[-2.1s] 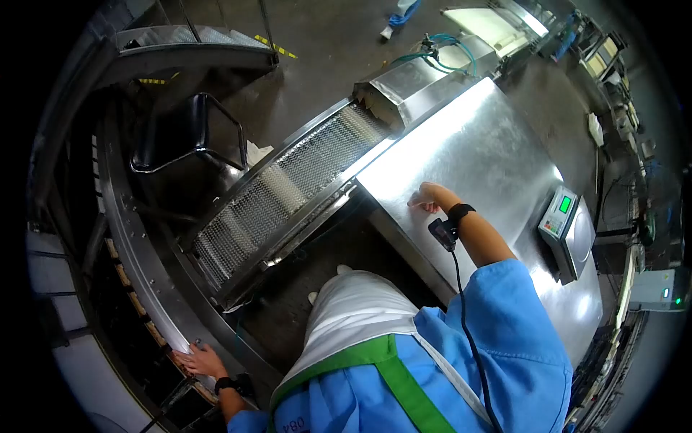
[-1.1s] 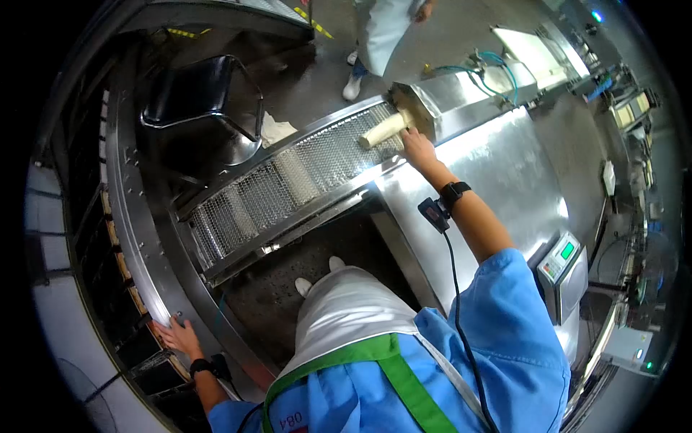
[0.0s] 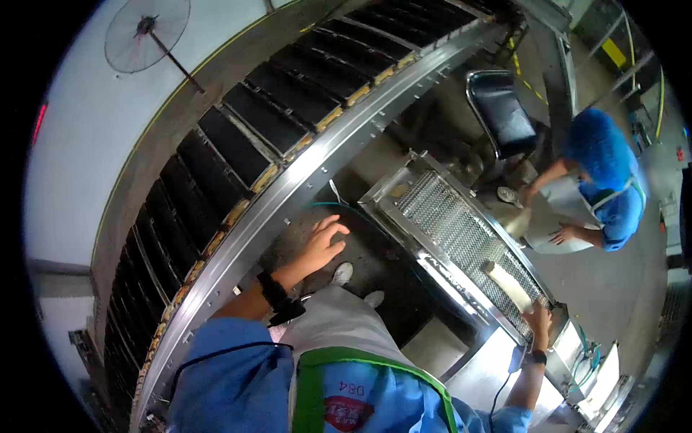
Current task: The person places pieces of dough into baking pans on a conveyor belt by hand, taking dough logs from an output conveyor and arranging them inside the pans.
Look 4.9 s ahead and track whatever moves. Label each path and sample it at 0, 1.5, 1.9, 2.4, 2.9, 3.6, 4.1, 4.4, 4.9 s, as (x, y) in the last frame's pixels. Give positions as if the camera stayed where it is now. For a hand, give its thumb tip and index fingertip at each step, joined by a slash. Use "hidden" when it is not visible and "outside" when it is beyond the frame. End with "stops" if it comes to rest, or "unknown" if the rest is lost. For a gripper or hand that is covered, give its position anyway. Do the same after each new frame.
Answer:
pale dough log: (510, 288) (257, 114) stops
pale dough log: hidden (531, 312) (531, 312) (519, 298) (510, 225) (276, 89) stops
pale dough log: hidden hidden hidden hidden hidden hidden (532, 314) (532, 314) (518, 304)
left hand: (342, 244)/(345, 232) (260, 173)/(267, 161) (307, 164)/(313, 156) (309, 198)/(312, 189) (280, 191)/(284, 183) (240, 177)/(244, 163) (323, 114)/(318, 104) (321, 120)/(318, 120) (292, 153)/(292, 136)
right hand: (527, 315)/(534, 303) (388, 203)/(395, 198) (483, 306)/(490, 307) (536, 314)/(546, 307) (521, 217)/(517, 206) (317, 66)/(328, 72) (478, 226)/(474, 227) (497, 286)/(492, 285) (504, 310)/(514, 301)

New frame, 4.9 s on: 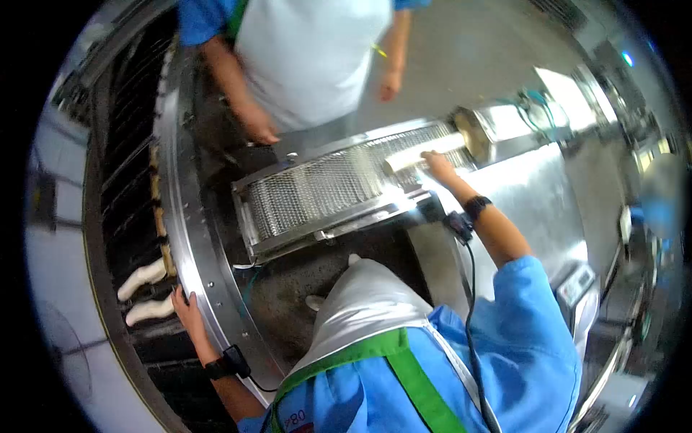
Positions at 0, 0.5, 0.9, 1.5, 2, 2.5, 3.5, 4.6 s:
pale dough log: (425, 153) (404, 160) (208, 204) (112, 267) (126, 247) (137, 244) stops
left hand: (191, 294)/(179, 286) (205, 331)/(196, 324) (179, 345)/(176, 332) (167, 360)/(164, 348) (147, 237)/(150, 232) (162, 231)/(156, 223) (205, 302)/(185, 297) (244, 299)/(230, 290)
right hand: (424, 169)/(421, 154) (443, 151)/(435, 140) (209, 195)/(212, 185) (125, 236)/(129, 220) (270, 197)/(279, 194) (352, 192)/(357, 193) (371, 185)/(374, 185) (461, 169)/(464, 150)

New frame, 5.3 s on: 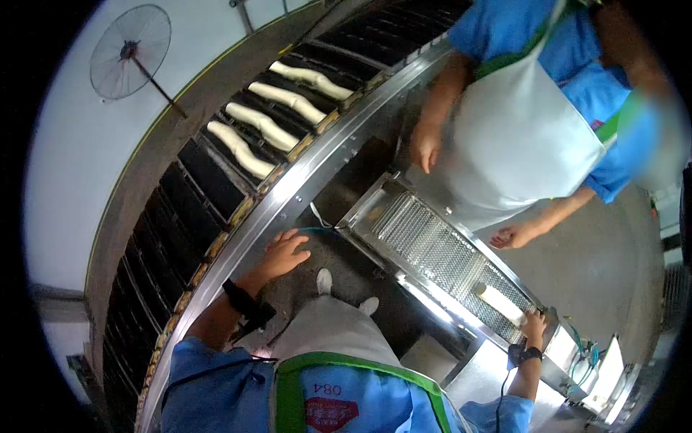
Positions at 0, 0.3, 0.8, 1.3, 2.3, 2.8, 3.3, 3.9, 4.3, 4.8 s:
pale dough log: (502, 304) (499, 295) (403, 144) (326, 14) (343, 63) stops
pale dough log: hidden hidden hidden hidden hidden hidden hidden (531, 350) (531, 350) (508, 340)
left hand: (306, 256)/(302, 240) (308, 253)/(307, 239) (229, 236)/(239, 220) (181, 211)/(188, 207) (222, 220)/(232, 207) (266, 220)/(268, 199) (281, 211)/(279, 185) (325, 242)/(331, 230) (352, 273)/(356, 262) (353, 285)/(355, 275)
right hand: (524, 325)/(529, 315) (515, 323)/(521, 309) (418, 145)/(424, 140) (328, 10)/(335, 8) (406, 224)/(412, 225) (456, 326)/(458, 330) (479, 335)/(477, 337) (492, 338)/(499, 341) (520, 360)/(530, 349) (522, 350)/(524, 348)

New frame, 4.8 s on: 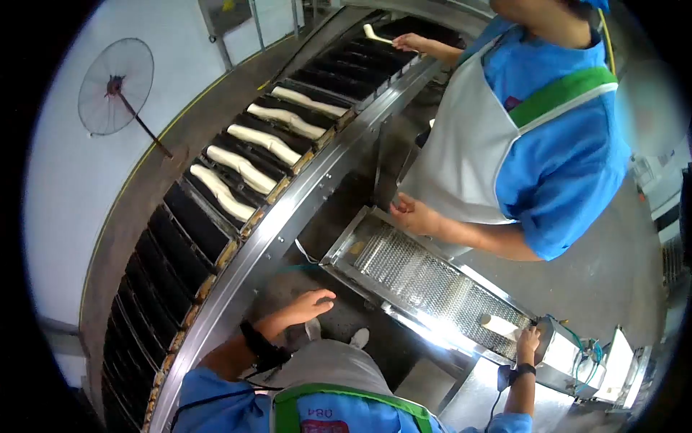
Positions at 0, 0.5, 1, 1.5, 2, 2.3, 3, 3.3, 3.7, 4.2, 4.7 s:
pale dough log: (502, 327) (491, 331) (239, 216) (170, 228) (170, 228) (170, 228) (170, 228) (170, 228) (150, 235) (138, 235) (184, 101)
pale dough log: hidden hidden hidden hidden (517, 350) (517, 350) (501, 324) (497, 318) (501, 284) (482, 175) (481, 108)
left hand: (333, 305)/(334, 297) (316, 312)/(318, 304) (233, 307)/(244, 295) (153, 296)/(158, 288) (193, 278)/(200, 267) (250, 295)/(260, 286) (326, 295)/(332, 285) (236, 234)/(235, 225) (160, 254)/(160, 255) (129, 231)/(135, 232) (173, 90)/(182, 92)
right hand: (523, 334)/(524, 332) (521, 343)/(526, 329) (301, 212)/(320, 193) (177, 215)/(195, 202) (333, 269)/(337, 274) (437, 336)/(436, 337) (517, 335)/(531, 326) (522, 336)/(527, 325) (517, 291)/(515, 288) (496, 177)/(490, 178) (493, 103)/(490, 110)

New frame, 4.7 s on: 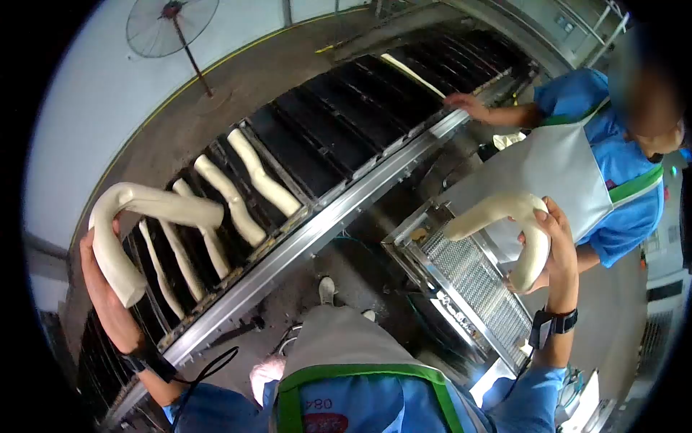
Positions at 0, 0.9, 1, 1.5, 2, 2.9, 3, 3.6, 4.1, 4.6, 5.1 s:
pale dough log: (119, 204) (275, 68) (297, 56) (414, 12) (411, 85) stops
pale dough log: (521, 212) (534, 151) (535, 146) (555, 152) (544, 140) (424, 82) (424, 82) (424, 82) (418, 91) stops
pale dough log: hidden hidden hidden hidden hidden hidden hidden (563, 207) (559, 173) (508, 81) (436, 82)
left hand: (93, 228)/(105, 215) (285, 47)/(295, 53) (316, 36)/(326, 44) outside (453, 62)/(444, 60) (423, 76)/(420, 77) (435, 77)/(435, 78) (465, 93)/(463, 91) (441, 99)/(439, 98) (444, 103)/(441, 105) (436, 85)/(433, 80)
right hand: (541, 210)/(534, 210) (545, 144)/(542, 150) (547, 140)/(544, 146) (564, 142)/(563, 148) (550, 124)/(549, 129) (476, 77)/(475, 80) (488, 88)/(486, 93) (551, 196)/(554, 192) (556, 168)/(556, 164) (532, 82)/(533, 74) (501, 106)/(494, 101)

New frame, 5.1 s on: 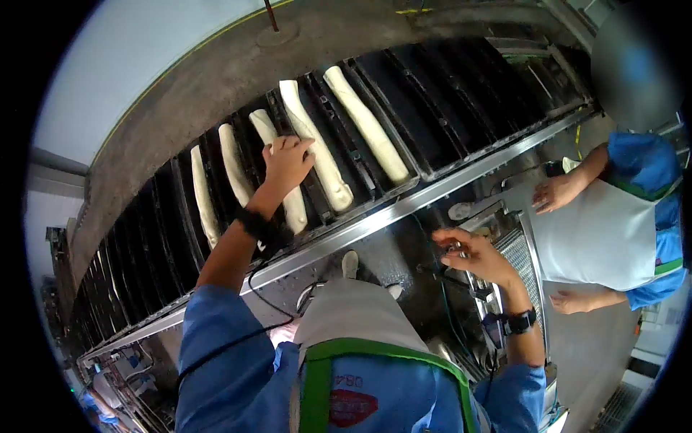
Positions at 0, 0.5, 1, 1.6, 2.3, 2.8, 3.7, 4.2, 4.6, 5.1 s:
pale dough log: (315, 146) (324, 148) (340, 147) (350, 155) stops
pale dough log: hidden hidden hidden hidden (560, 371) (560, 371) (550, 352) (536, 339) (548, 337) (593, 306)
left hand: (310, 156)/(309, 141) (318, 149)/(320, 135) (339, 191)/(351, 186) (406, 206)/(411, 190) (414, 238)/(416, 213) (423, 241)/(429, 217) (390, 233)/(384, 223) (421, 238)/(421, 218) (429, 242)/(430, 222) (435, 242)/(437, 220)
right hand: (446, 261)/(439, 234) (482, 272)/(477, 252) (524, 308)/(521, 296) (517, 354)/(516, 351) (521, 354)/(520, 349) (522, 355)/(522, 352) (545, 366)/(548, 364) (537, 365)/(545, 363) (546, 364)/(548, 357) (598, 314)/(594, 298)

